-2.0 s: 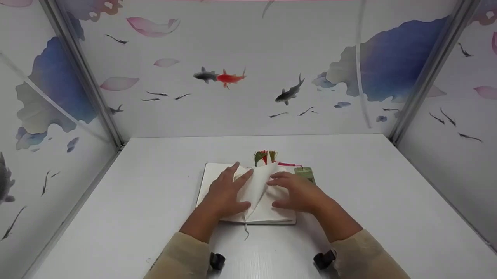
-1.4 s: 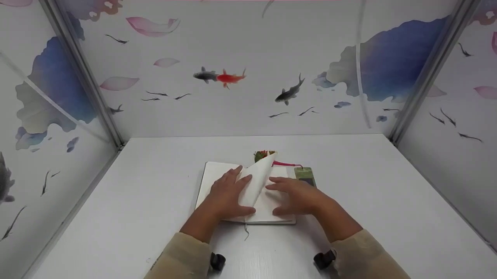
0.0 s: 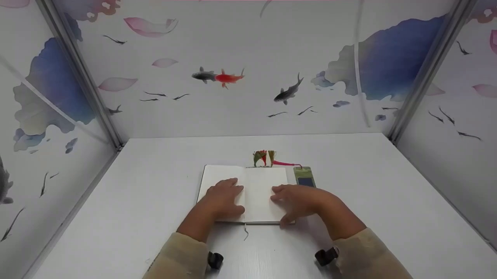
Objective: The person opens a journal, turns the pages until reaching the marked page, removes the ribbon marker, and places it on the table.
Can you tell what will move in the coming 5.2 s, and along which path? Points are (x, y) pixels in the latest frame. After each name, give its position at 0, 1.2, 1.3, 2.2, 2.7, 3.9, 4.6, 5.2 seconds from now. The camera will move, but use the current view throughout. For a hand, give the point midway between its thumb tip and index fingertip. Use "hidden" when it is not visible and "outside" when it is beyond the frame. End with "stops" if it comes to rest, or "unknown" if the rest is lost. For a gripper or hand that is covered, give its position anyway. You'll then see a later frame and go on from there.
left hand: (246, 196) (252, 196) (252, 197) (255, 202) (254, 194) (259, 187) (256, 191) (249, 189)
right hand: (277, 212) (279, 199) (277, 198) (271, 185) (272, 179) (274, 187) (275, 197) (275, 196)

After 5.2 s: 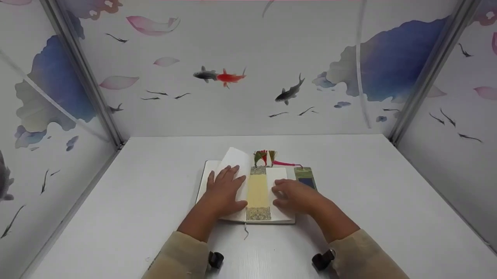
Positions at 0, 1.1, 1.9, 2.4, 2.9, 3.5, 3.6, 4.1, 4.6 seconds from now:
yellow bookmark with green tassel: (259, 192) (259, 192) (260, 193) (268, 192) (275, 191) (277, 189) stops
right hand: (275, 196) (270, 191) (250, 194) (259, 193) (268, 192) (278, 185) (280, 183) (288, 182) (293, 180)

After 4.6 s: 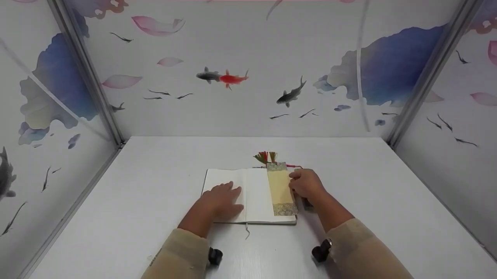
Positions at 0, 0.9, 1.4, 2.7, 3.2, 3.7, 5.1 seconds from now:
yellow bookmark with green tassel: (281, 188) (311, 182) (329, 187) stops
right hand: (293, 181) (323, 173) (340, 178) (302, 183) (280, 199) (278, 208) (285, 206)

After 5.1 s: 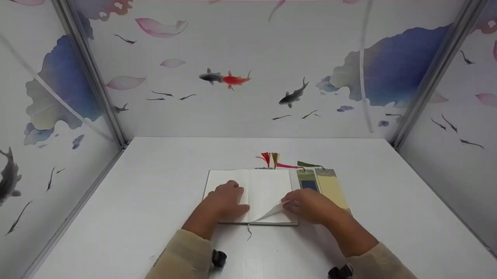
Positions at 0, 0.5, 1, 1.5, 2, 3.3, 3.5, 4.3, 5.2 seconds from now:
left hand: (249, 198) (258, 205) (258, 200) (258, 185) (256, 181) (255, 193) (256, 194) (254, 192) (249, 196)
right hand: (287, 207) (284, 200) (284, 188) (282, 203) (283, 208) (282, 209) unknown

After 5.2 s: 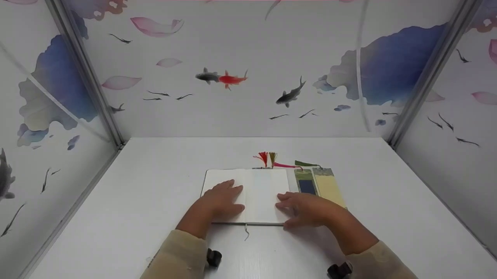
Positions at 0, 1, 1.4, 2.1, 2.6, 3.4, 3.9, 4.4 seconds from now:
left hand: (246, 196) (256, 200) (257, 202) (256, 194) (256, 182) (255, 191) (255, 193) (250, 193)
right hand: (282, 217) (284, 202) (281, 193) (282, 186) (280, 196) (283, 204) stops

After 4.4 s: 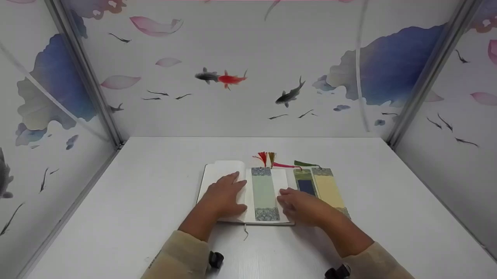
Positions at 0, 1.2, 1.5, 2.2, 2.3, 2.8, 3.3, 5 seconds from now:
pale green bookmark with red tassel: (265, 194) (264, 194) (265, 193) (276, 194) (279, 194) (283, 193) (282, 194) hidden
right hand: (282, 204) (261, 187) (258, 189) (272, 190) (275, 191) (287, 187) (292, 187) unknown

